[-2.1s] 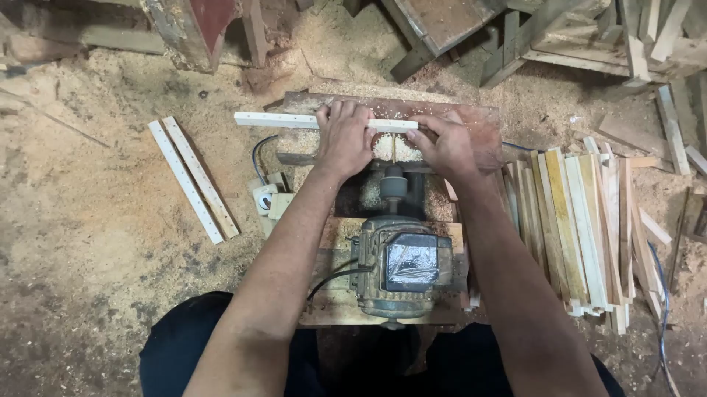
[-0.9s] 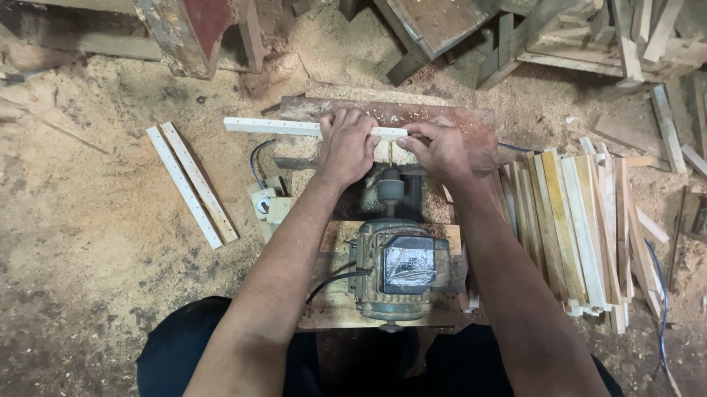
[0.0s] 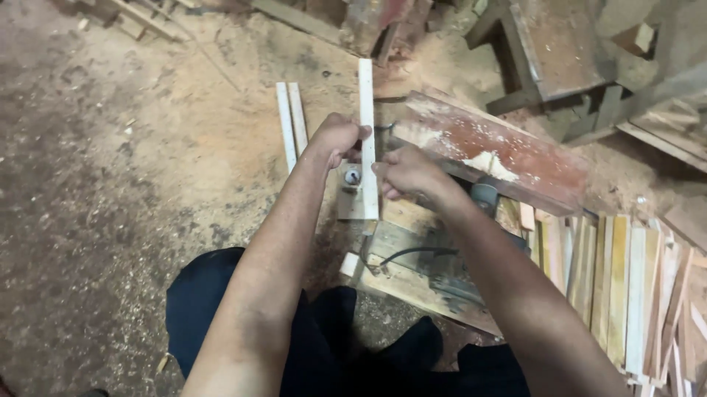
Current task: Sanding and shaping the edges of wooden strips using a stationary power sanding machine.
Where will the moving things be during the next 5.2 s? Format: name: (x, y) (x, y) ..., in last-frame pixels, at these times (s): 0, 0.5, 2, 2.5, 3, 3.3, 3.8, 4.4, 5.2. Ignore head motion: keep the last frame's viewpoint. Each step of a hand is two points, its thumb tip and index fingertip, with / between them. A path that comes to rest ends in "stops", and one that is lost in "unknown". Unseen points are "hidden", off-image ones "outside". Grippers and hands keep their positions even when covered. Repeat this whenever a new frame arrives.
white wooden strip: (368, 139) (318, 133) (310, 135) stops
thin pinkish wooden strip: hidden hidden hidden hidden (598, 279) (597, 279) (642, 279) (626, 213) (526, 155)
left hand: (368, 131)/(368, 133) (316, 156)/(318, 153) (537, 168)/(536, 157) (619, 295)/(601, 284) (595, 319)/(581, 317) (598, 320)/(583, 321) (611, 307)/(600, 306) (565, 201)/(562, 196) (465, 142)/(469, 136)
right hand: (374, 164)/(381, 163) (322, 166)/(324, 172) (530, 191)/(539, 151) (592, 291)/(588, 281) (561, 309)/(558, 306) (576, 312)/(568, 310) (607, 311)/(595, 308) (614, 208)/(601, 212) (518, 162)/(519, 152)

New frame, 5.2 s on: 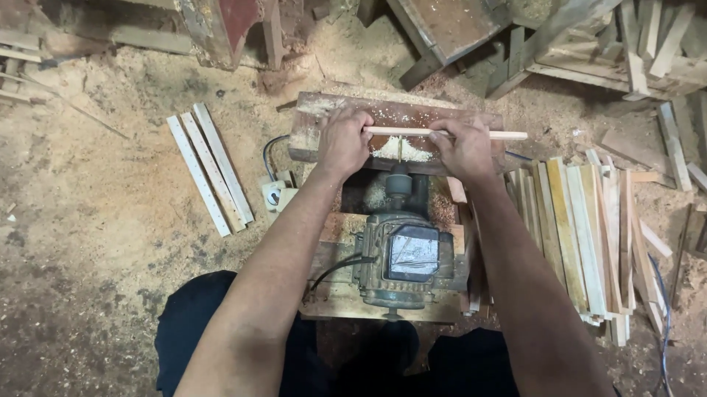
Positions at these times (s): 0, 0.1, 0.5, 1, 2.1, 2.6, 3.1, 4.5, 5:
thin pinkish wooden strip: (433, 132) (437, 133) (464, 135) (470, 138) (471, 143) (470, 143) (471, 143) (458, 139) (457, 142)
left hand: (368, 136)/(370, 128) (370, 136)/(371, 131) (390, 134)/(393, 129) (392, 135)/(393, 130) (394, 137)/(394, 133) (393, 139)/(392, 134) (394, 138)/(394, 134) (391, 135)/(389, 133) (391, 139)/(389, 137)
right hand: (431, 140)/(428, 130) (434, 139)/(434, 127) (423, 138)/(427, 125) (426, 139)/(432, 129) (426, 143)/(433, 130) (427, 145)/(433, 136) (427, 144)/(434, 134) (415, 142)/(421, 134) (414, 145)/(420, 136)

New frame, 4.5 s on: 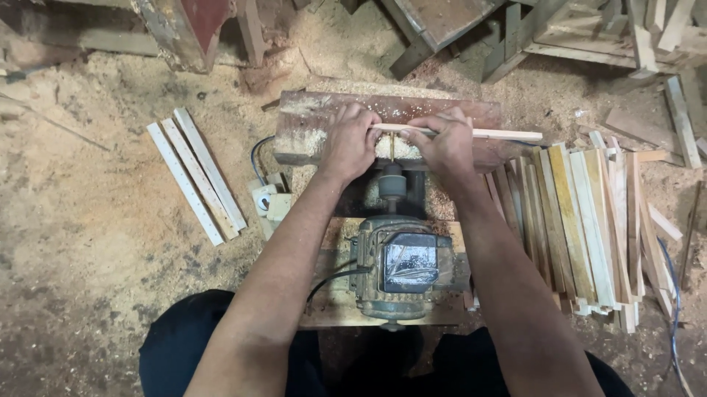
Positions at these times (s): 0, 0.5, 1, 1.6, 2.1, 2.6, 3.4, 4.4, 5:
thin pinkish wooden strip: (452, 131) (450, 135) (436, 129) (437, 133) (425, 128) (423, 131) (408, 127) (394, 128) (393, 130)
right hand: (406, 137)/(412, 127) (406, 139)/(411, 130) (418, 136)/(428, 118) (411, 137)/(424, 117) (410, 137)/(420, 119) (405, 138)/(414, 125) (412, 136)/(426, 117) (414, 136)/(426, 119) (412, 141)/(427, 126)

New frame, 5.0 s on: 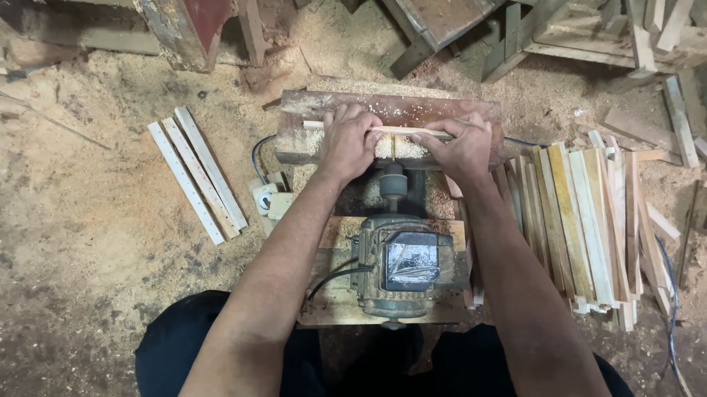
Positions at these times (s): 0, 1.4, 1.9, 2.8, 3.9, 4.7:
thin pinkish wooden strip: (393, 130) (367, 124) (362, 125) (348, 125) (333, 124) (325, 123)
right hand: (413, 141)/(427, 126) (410, 138)/(419, 120) (412, 134)/(419, 123) (413, 136)/(419, 125) (409, 136)/(414, 125) (412, 133)/(413, 120)

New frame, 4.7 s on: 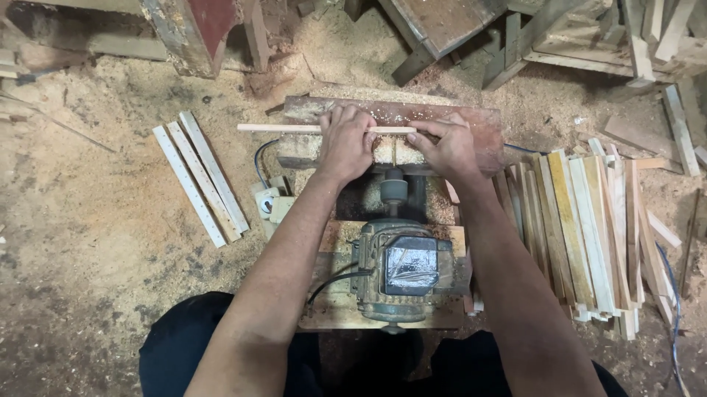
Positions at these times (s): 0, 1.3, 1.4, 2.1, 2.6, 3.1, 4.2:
thin pinkish wooden strip: (327, 129) (318, 130) (318, 131) (263, 183) (186, 178) (198, 177) (206, 178)
left hand: (376, 136)/(373, 133) (382, 141)/(380, 138) (381, 138)/(379, 134) (262, 175)/(259, 175) (200, 200)/(205, 196) (202, 203)/(204, 197) (585, 253)/(576, 235)
right hand: (412, 139)/(413, 127) (408, 141)/(409, 132) (408, 139)/(406, 129) (262, 217)/(271, 212) (208, 221)/(208, 226) (219, 203)/(223, 193) (558, 238)/(560, 218)

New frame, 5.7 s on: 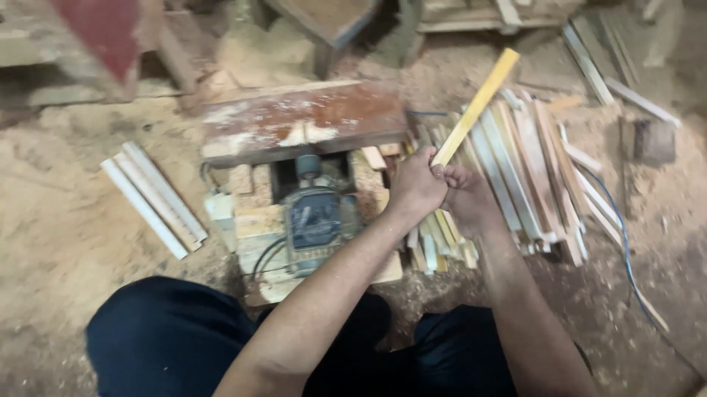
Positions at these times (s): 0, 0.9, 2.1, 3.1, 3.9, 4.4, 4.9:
yellow wooden strip: (464, 125) (300, 110) (332, 101) (353, 105) (341, 106) (344, 108) (332, 106)
left hand: (438, 168)/(438, 155) (252, 139)/(252, 128) (278, 126)/(281, 109) (292, 125)/(291, 115) (292, 124)/(288, 111) (293, 127)/(291, 118) (282, 123)/(284, 112)
right hand: (424, 178)/(426, 171) (323, 102)/(329, 110) (316, 117)/(316, 92) (329, 121)/(332, 104) (313, 121)/(317, 103) (316, 124)/(321, 109) (322, 120)/(326, 101)

